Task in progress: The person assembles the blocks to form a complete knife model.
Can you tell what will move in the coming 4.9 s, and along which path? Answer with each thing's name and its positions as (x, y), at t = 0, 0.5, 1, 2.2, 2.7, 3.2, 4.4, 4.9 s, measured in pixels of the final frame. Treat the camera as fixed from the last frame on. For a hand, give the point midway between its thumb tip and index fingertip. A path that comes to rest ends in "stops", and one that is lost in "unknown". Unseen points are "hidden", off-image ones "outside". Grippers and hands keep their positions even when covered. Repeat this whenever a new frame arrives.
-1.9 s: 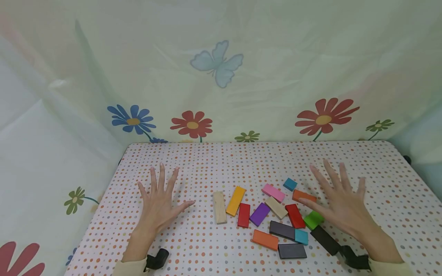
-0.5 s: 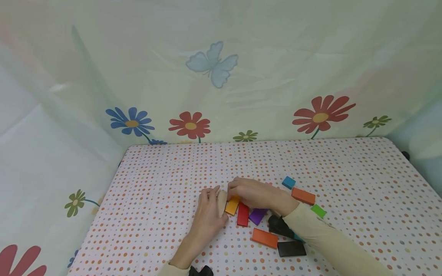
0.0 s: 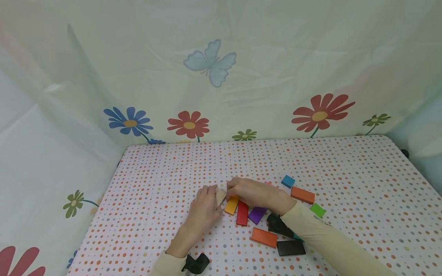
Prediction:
long natural wood block: (220, 197) (212, 180) (211, 175) (210, 175) (210, 175) (210, 175) (214, 175) hidden
long yellow block: (233, 202) (233, 203) (233, 200) (231, 173) stops
left hand: (227, 197) (219, 177) (219, 175) (221, 175) (221, 175) (221, 175) (227, 175) (230, 176)
right hand: (240, 199) (240, 200) (242, 198) (241, 174) (239, 175) (239, 175) (267, 215) (266, 215)

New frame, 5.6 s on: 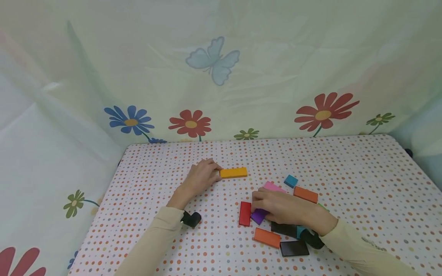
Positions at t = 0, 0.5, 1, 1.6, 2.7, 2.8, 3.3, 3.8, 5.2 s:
purple block: (260, 215) (260, 215) (262, 213) (263, 182) (256, 172) stops
left hand: (232, 174) (232, 174) (224, 175) stops
right hand: (268, 216) (268, 217) (268, 216) (271, 186) (263, 174) (263, 174) (263, 173) (279, 178) (280, 190)

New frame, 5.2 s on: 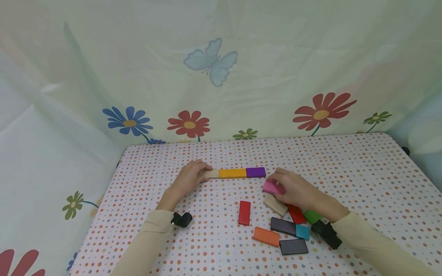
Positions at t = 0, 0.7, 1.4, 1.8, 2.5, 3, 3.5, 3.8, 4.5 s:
pink block: (274, 188) (280, 166) (274, 170) stops
orange block: (304, 194) (304, 194) (304, 194) (304, 194) (304, 194) (304, 194) (304, 192) (304, 192) (301, 170)
right hand: (280, 189) (287, 169) (282, 172) (281, 173) (281, 173) (300, 175) (309, 192) (310, 195) (306, 174)

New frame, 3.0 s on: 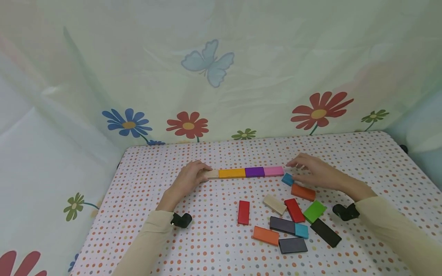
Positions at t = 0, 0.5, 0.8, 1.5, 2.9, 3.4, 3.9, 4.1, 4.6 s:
orange block: (303, 192) (303, 191) (303, 191) (299, 169) (293, 170) stops
right hand: (299, 174) (308, 191) (309, 194) (305, 173) (299, 172) (298, 172) (290, 174) (281, 189) (276, 205)

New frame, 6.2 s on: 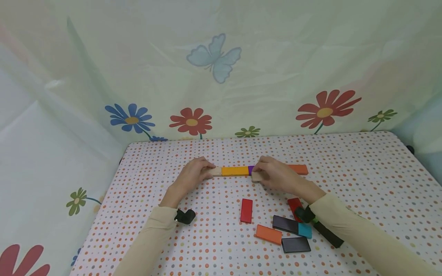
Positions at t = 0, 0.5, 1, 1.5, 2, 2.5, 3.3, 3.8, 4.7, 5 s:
red block: (247, 211) (247, 211) (247, 211) (247, 211) (247, 211) (246, 213) (245, 214) (244, 188) (243, 178) (243, 179)
right hand: (267, 178) (268, 181) (268, 181) (267, 181) (266, 181) (255, 210) (253, 216) (249, 193) (248, 180) (249, 181)

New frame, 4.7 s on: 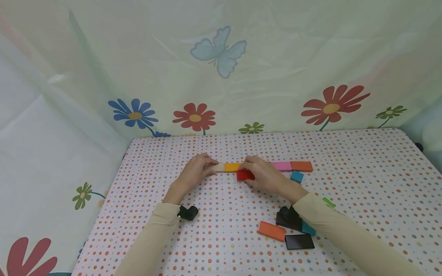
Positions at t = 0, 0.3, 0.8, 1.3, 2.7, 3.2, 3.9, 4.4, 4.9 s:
dark gray block: (287, 222) (287, 222) (287, 222) (287, 222) (289, 220) (288, 219) (271, 178) (269, 182) (268, 185)
right hand: (251, 177) (252, 178) (252, 177) (252, 177) (289, 223) (289, 221) (275, 181) (274, 183) (274, 188)

